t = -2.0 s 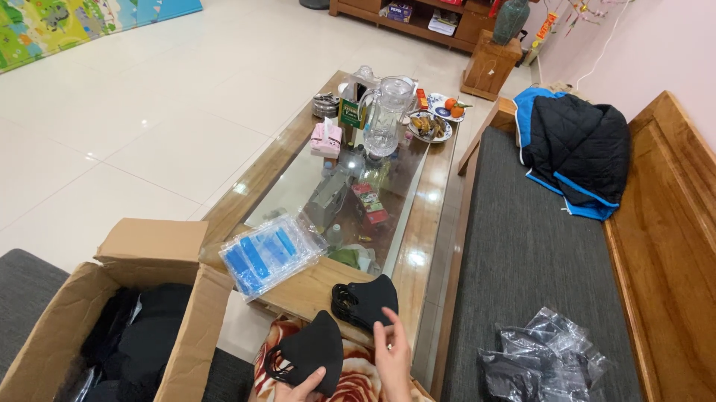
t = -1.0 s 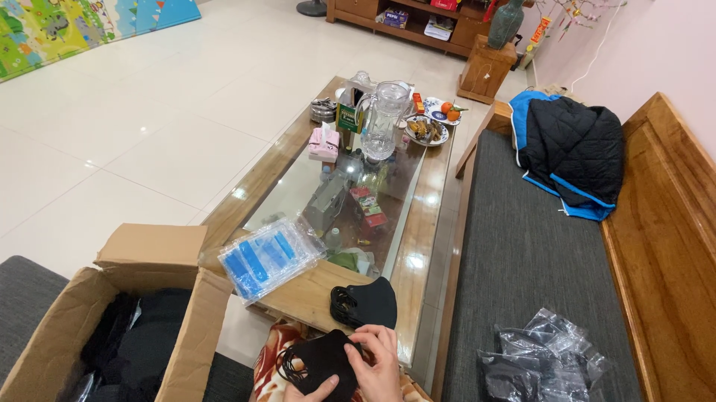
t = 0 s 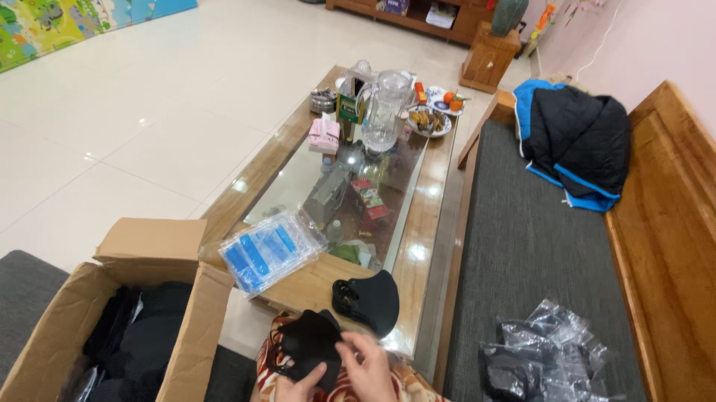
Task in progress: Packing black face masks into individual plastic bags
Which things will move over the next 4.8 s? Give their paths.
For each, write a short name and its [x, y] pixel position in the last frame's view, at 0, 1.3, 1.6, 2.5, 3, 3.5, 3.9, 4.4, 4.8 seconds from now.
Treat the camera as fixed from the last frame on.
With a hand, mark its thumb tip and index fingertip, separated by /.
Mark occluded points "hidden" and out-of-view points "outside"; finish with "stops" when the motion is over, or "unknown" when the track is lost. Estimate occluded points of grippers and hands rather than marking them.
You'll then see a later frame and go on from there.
black face mask: [308, 339] [371, 298] [371, 300] hidden hidden hidden hidden hidden hidden
black face mask: hidden [311, 352] [315, 353] [323, 353] [326, 356] [330, 358] [321, 358] [308, 344] [346, 302]
left hand: [322, 368]/[316, 350] [319, 371]/[313, 355] [323, 372]/[318, 355] [326, 371]/[327, 365] [333, 374]/[313, 340] [336, 376]/[325, 345] [325, 370]/[325, 361] [326, 373]/[323, 362] [317, 372]/[315, 361]
right hand: [341, 348]/[341, 339] [389, 318]/[399, 299] [388, 318]/[396, 302] [343, 348]/[346, 324] [345, 346]/[349, 319] [347, 345]/[349, 330] [339, 351]/[346, 347] [337, 355]/[339, 345] [363, 320]/[364, 315]

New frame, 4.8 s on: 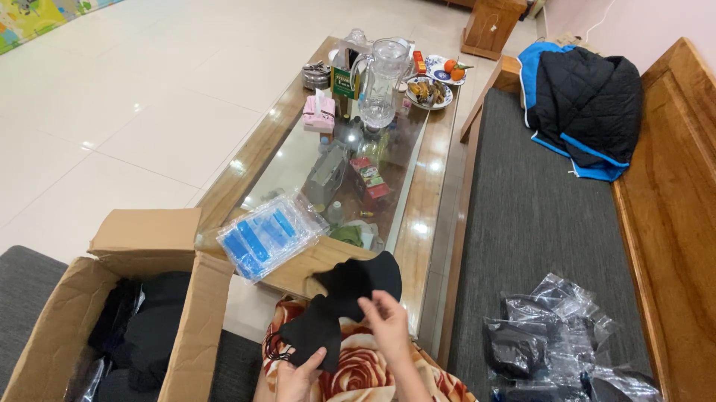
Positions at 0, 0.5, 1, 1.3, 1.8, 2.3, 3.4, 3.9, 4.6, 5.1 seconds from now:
black face mask: [346, 286] [372, 278] [372, 282] [372, 282] [371, 282] hidden hidden hidden hidden hidden
black face mask: [312, 334] [314, 332] [317, 334] [319, 335] [322, 332] [325, 330] [329, 338] [308, 331] [348, 287] [372, 280]
left hand: [319, 353]/[317, 343] [321, 353]/[317, 343] [323, 353]/[318, 340] [326, 354]/[321, 342] [328, 350]/[325, 339] [332, 350]/[331, 340] [336, 357]/[338, 348] [323, 350]/[323, 347] [312, 349]/[312, 346] [315, 353]/[315, 345]
right hand: [363, 303]/[364, 298] [389, 292]/[397, 280] [390, 296]/[398, 277] [388, 296]/[394, 281] [386, 294]/[393, 280] [350, 322]/[353, 303] [345, 328]/[350, 327] [334, 345]/[336, 334] [367, 304]/[368, 299] [389, 295]/[398, 280]

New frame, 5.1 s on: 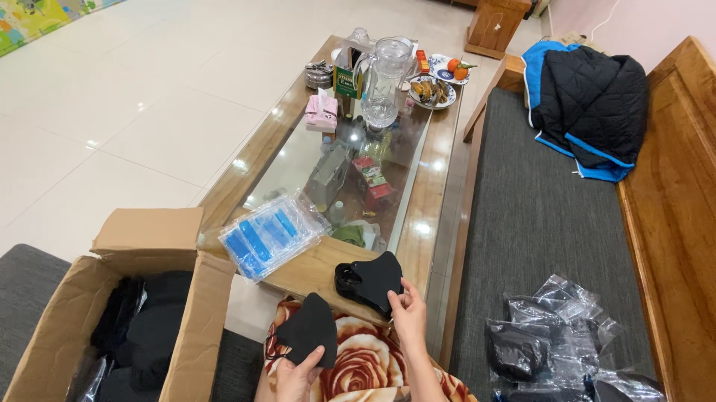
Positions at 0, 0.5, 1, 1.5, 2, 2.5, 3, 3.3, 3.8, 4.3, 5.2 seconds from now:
black face mask: [309, 331] [312, 330] [314, 323] [330, 321] [330, 323] [323, 313] [360, 272] [373, 273] [372, 275] [371, 270] hidden
black face mask: hidden hidden hidden hidden hidden hidden [301, 319] [298, 311] [304, 313] [317, 311] [361, 272]
left hand: [318, 352]/[317, 345] [320, 348]/[319, 344] [322, 342]/[322, 335] [335, 339]/[336, 335] [335, 341]/[337, 338] [334, 338]/[337, 337] [306, 336]/[283, 338] [306, 330]/[303, 323] [309, 332]/[307, 325] [319, 333]/[314, 325] [301, 330]/[290, 320]
right hand: [391, 295]/[400, 280] [390, 298]/[402, 279] [388, 297]/[394, 279] [353, 324]/[356, 304] [357, 326]/[356, 313] [347, 334]/[347, 323] [378, 291]/[380, 286] [390, 287]/[392, 283] [389, 291]/[400, 273] [374, 296]/[376, 286] [375, 284]/[378, 280]

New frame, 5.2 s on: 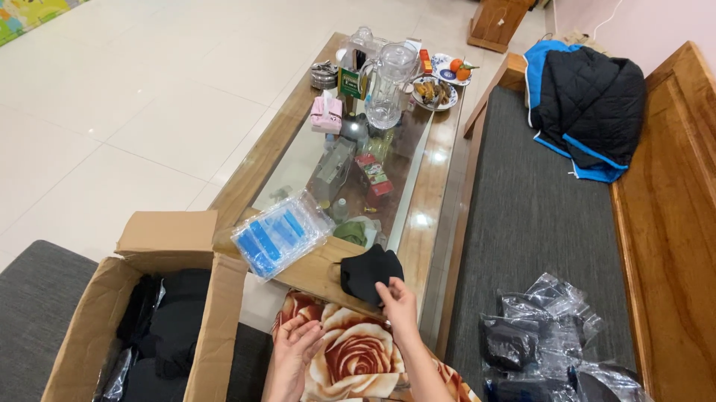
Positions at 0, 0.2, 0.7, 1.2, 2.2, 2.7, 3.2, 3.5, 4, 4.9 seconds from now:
stack of black face masks: [377, 279] [377, 279] [377, 279] [373, 288] [379, 292] [384, 295] stops
left hand: [311, 331]/[301, 320] [312, 335]/[304, 324] [322, 331]/[314, 318] [341, 319]/[332, 298] [360, 293]/[374, 264] [367, 298]/[381, 272] [367, 298]/[385, 276] [367, 298]/[384, 271] [366, 295]/[384, 265] [366, 298]/[383, 264]
right hand: [380, 287]/[382, 282] [391, 285]/[394, 283] [384, 291]/[410, 273] [381, 294]/[398, 283] [376, 296]/[385, 276] [381, 299]/[387, 276] [385, 298]/[391, 276] [385, 295]/[388, 276] [387, 295]/[392, 272] [385, 298]/[396, 265]

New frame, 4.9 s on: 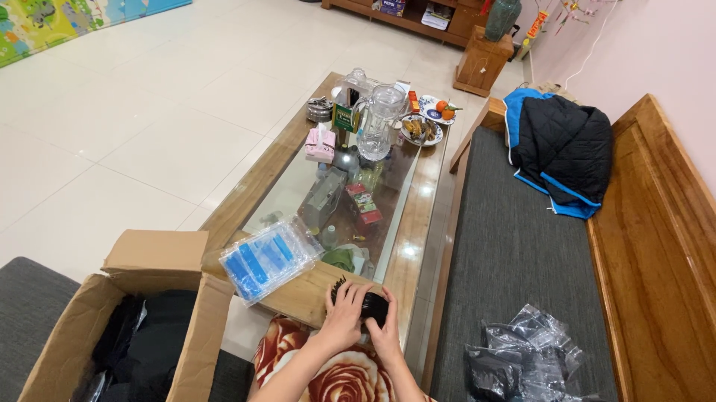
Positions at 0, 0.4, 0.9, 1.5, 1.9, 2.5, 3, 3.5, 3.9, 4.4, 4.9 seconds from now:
stack of black face masks: [370, 306] [371, 306] [372, 306] [372, 304] [362, 320] [358, 314] [356, 300] stops
left hand: [353, 320]/[370, 285] [355, 319]/[372, 288] [357, 317]/[372, 285] [359, 311]/[362, 276] [357, 301]/[342, 282] [354, 303]/[347, 282] [344, 290]/[327, 272] [285, 277]/[282, 265] [284, 276]/[280, 271] [268, 265]/[268, 263] [264, 267]/[261, 269]
right hand: [371, 320]/[382, 287] [373, 318]/[378, 293] [372, 319]/[379, 293] [373, 314]/[378, 298] [370, 325]/[366, 307] [367, 319]/[362, 309] [366, 305]/[363, 300] stops

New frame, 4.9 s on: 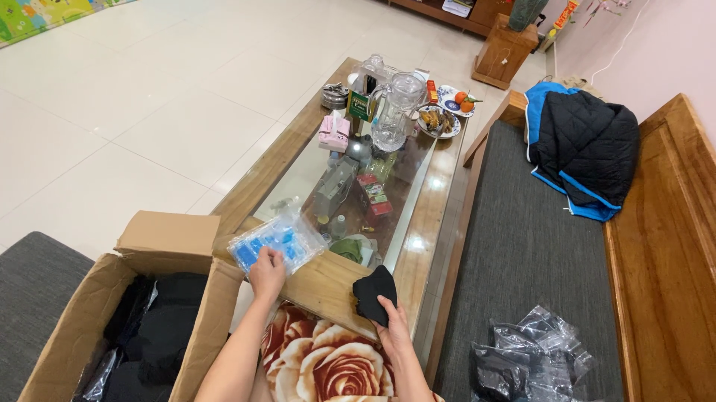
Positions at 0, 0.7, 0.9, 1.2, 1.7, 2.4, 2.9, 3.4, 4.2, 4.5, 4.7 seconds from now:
stack of black face masks: [374, 294] [374, 292] [336, 289] [300, 284] [299, 280] [436, 303] [397, 301] [391, 306] [383, 304] [373, 294] [372, 291]
clear plastic bag with blue print: [277, 241] [278, 243] [277, 241] [276, 239] [237, 167] [356, 284] [354, 285] [359, 269] [357, 284] [365, 287] [371, 290]
left hand: [278, 255]/[275, 257] [279, 265]/[280, 245] [283, 262]/[283, 253] [278, 257]/[281, 252] [240, 202]/[239, 191] [335, 314]/[345, 298] [368, 299]/[366, 298] [373, 307]/[372, 302] [363, 310]/[363, 297] [374, 318]/[371, 307] [380, 328]/[382, 320]
right hand: [383, 299]/[380, 293] [382, 297]/[379, 290] [343, 294]/[343, 273] [309, 279]/[309, 255] [308, 275]/[308, 252] [443, 310]/[451, 292] [402, 306]/[408, 283] [395, 307]/[397, 292] [398, 304]/[396, 293] [389, 310]/[394, 287] [392, 308]/[396, 286]

